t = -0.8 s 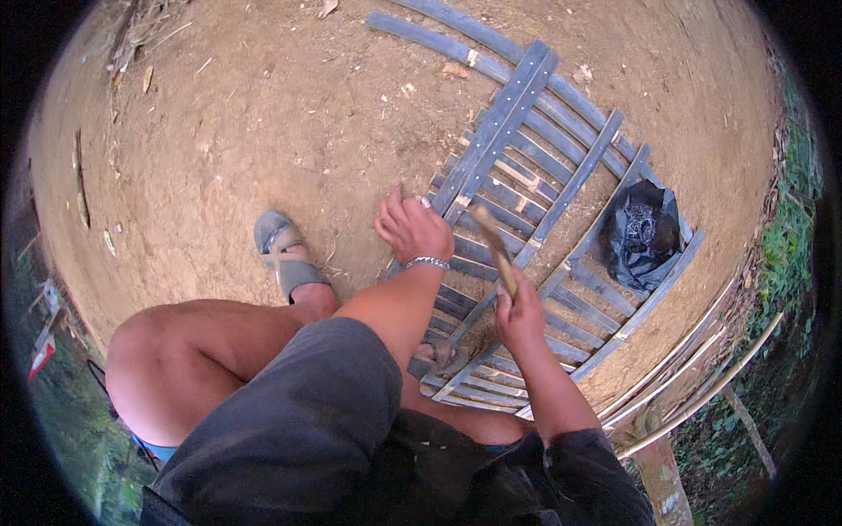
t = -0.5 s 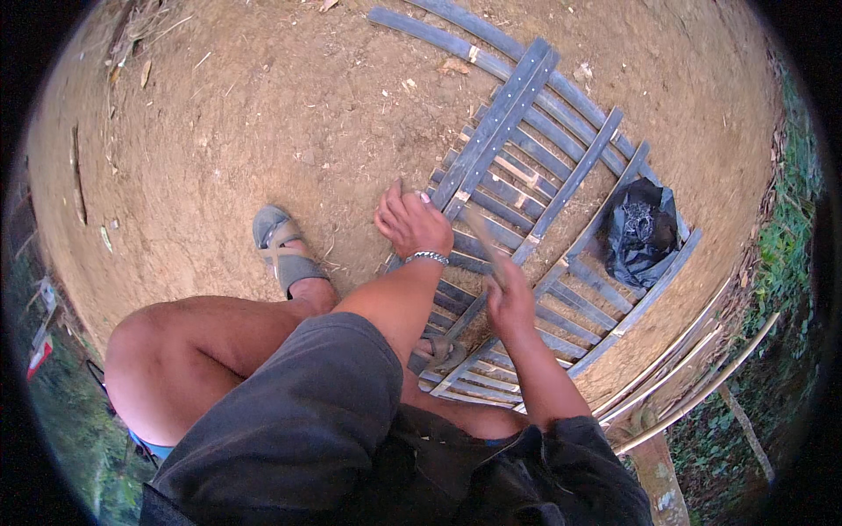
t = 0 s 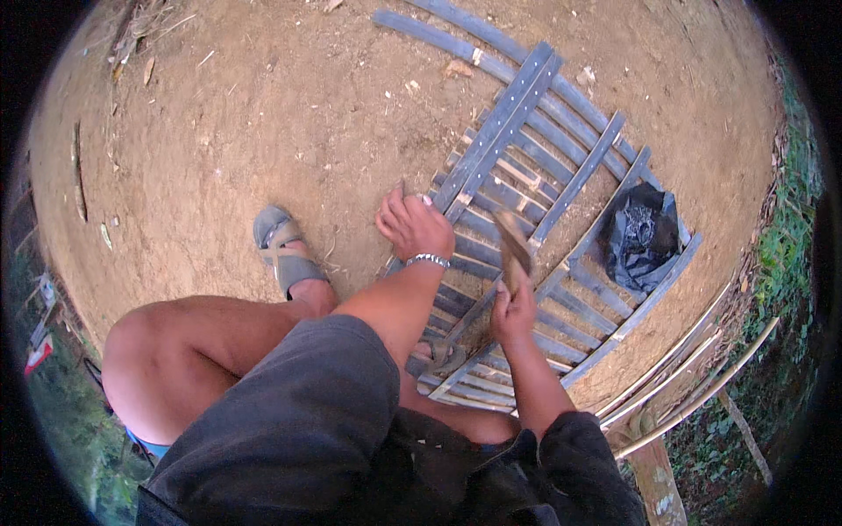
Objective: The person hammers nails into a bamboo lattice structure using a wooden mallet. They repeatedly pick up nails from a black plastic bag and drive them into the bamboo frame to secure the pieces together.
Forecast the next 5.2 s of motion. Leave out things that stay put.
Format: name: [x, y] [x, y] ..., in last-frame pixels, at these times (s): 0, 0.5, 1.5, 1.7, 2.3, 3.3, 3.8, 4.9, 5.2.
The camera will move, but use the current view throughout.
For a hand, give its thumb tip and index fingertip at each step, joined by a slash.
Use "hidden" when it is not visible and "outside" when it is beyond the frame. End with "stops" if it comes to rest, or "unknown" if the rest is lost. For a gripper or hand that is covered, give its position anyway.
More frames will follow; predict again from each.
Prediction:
wooden-handled hatchet: [513, 250] [483, 247] [570, 299] [570, 343] [511, 391] [524, 363] [521, 330] [482, 268] [486, 263]
small bunch of metal nails: hidden hidden hidden hidden hidden hidden [497, 190] [435, 207] [432, 210]
left hand: [425, 200]/[415, 198] [428, 200]/[418, 198] [411, 199]/[405, 188] [416, 202]/[411, 183] [626, 198]/[625, 194] [644, 200]/[638, 193] [508, 208]/[504, 197] [442, 208]/[438, 204] [439, 210]/[436, 206]
right hand: [499, 282]/[512, 263] [494, 282]/[499, 265] [556, 331]/[566, 319] [549, 366]/[556, 358] [482, 400]/[480, 398] [496, 378]/[493, 376] [494, 356]/[496, 352] [454, 308]/[463, 299] [461, 301]/[469, 294]

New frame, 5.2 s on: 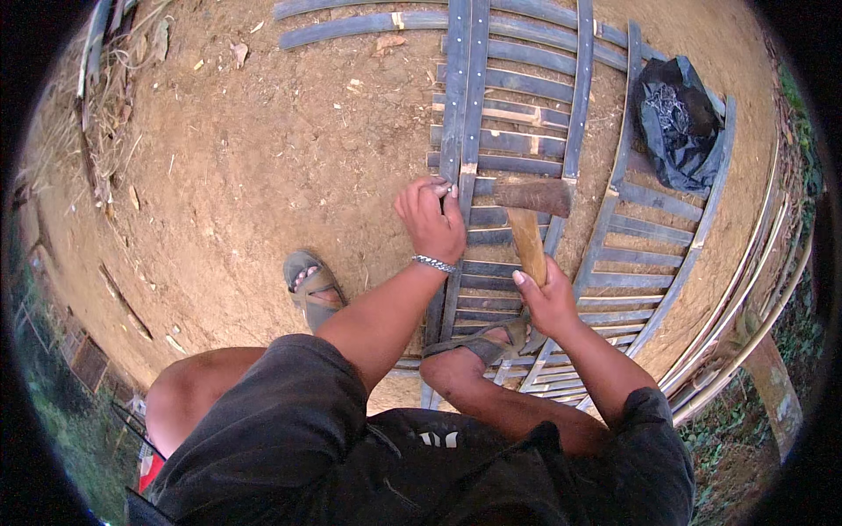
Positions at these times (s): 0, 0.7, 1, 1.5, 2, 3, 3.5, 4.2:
wooden-handled hatchet: [526, 224] [494, 215] [504, 205] [499, 224] [510, 210] [554, 199] [498, 205] [502, 201]
small bunch of metal nails: [443, 195] [443, 192] [446, 191] [446, 194] [417, 186] stops
left hand: [451, 191]/[445, 189] [451, 194]/[448, 188] [452, 195]/[449, 189] [449, 196]/[447, 189] [427, 195]/[415, 178] [432, 197]/[427, 187] stops
right hand: [516, 275]/[523, 263] [531, 252]/[522, 218] [532, 248]/[524, 212] [534, 251]/[524, 218] [533, 247]/[529, 215] [539, 236]/[536, 203] [535, 237]/[533, 209] [541, 232]/[538, 212]

